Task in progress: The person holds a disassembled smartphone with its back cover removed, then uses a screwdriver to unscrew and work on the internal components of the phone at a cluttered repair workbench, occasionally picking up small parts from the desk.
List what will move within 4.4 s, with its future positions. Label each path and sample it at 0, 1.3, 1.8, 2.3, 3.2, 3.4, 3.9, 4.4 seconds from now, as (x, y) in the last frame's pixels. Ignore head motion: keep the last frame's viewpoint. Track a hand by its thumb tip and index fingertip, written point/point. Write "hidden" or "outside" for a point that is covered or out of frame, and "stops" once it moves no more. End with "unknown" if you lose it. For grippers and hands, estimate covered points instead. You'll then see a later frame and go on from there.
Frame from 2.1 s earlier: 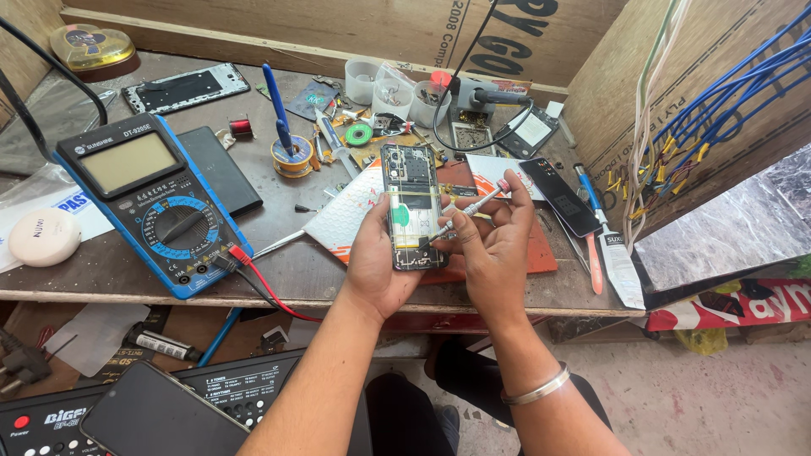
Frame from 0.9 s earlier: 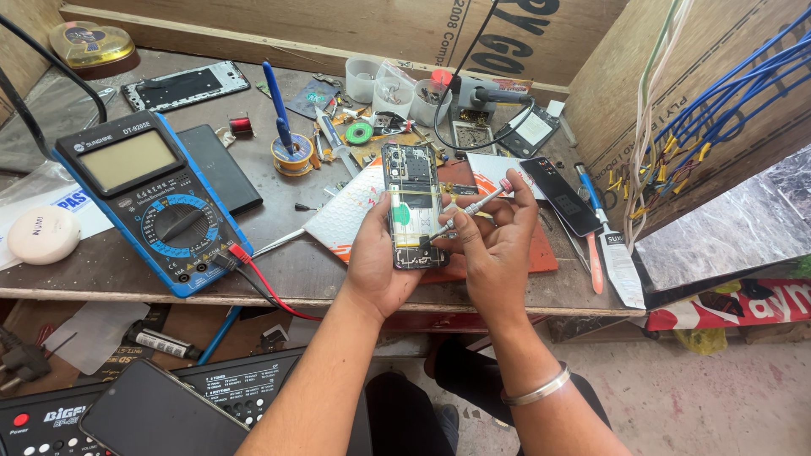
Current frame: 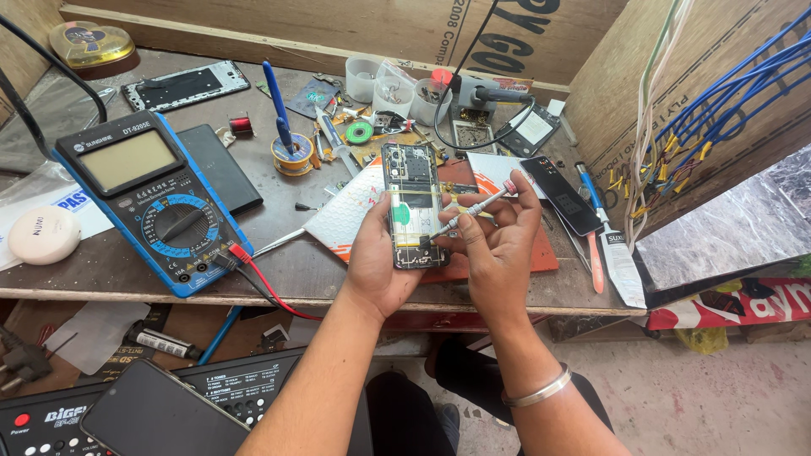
silver precision screwdriver with pink cap: (470, 210) (470, 212) (471, 212) (448, 224) (446, 230) (447, 222) (444, 224) (447, 216)
right hand: (465, 215)/(512, 174) (465, 217)/(511, 173) (465, 220)/(512, 174) (453, 223)/(468, 203) (450, 218)/(476, 205) (455, 219)/(474, 199) (447, 217)/(471, 190) (426, 244)/(470, 197)

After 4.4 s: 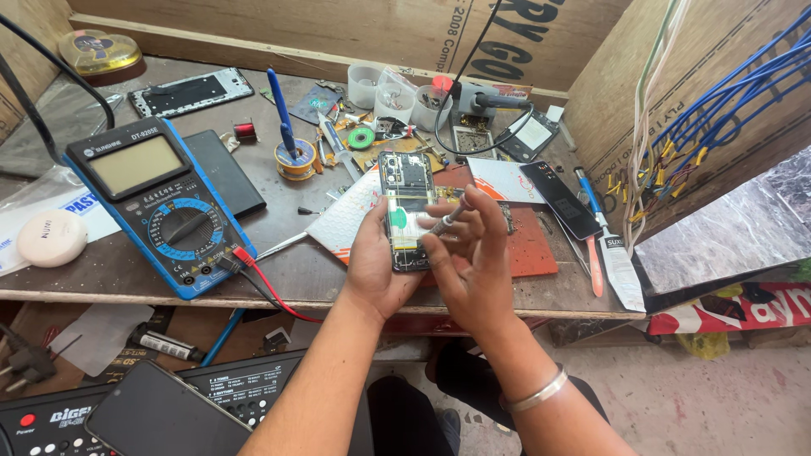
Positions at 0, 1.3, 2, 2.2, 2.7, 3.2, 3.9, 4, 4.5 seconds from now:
silver precision screwdriver with pink cap: (447, 220) (447, 217) (444, 221) (449, 219) (538, 216) (512, 224) (527, 221) (531, 221) (486, 231)
right hand: (427, 248)/(470, 201) (418, 237)/(461, 183) (424, 241)/(463, 193) (426, 240)/(471, 191) (525, 223)/(589, 189) (503, 231)/(552, 190) (516, 227)/(574, 191) (519, 226)/(582, 191) (472, 238)/(532, 192)

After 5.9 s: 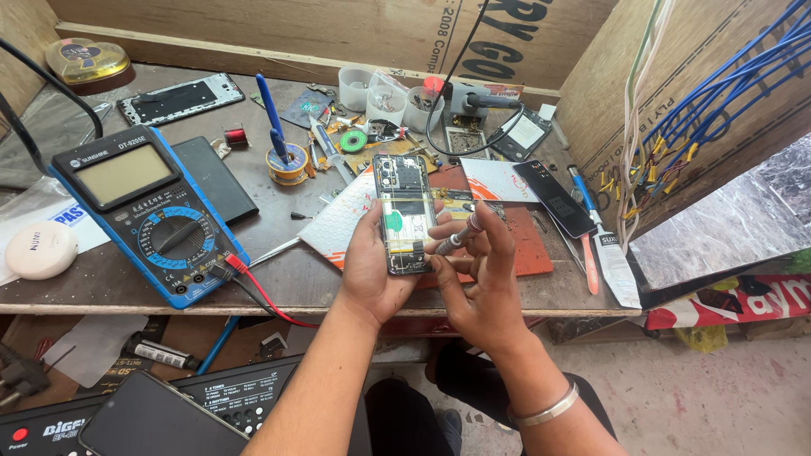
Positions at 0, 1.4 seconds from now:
silver precision screwdriver with pink cap: (455, 239) (474, 241)
right hand: (435, 261)/(480, 204) (453, 256)/(519, 201)

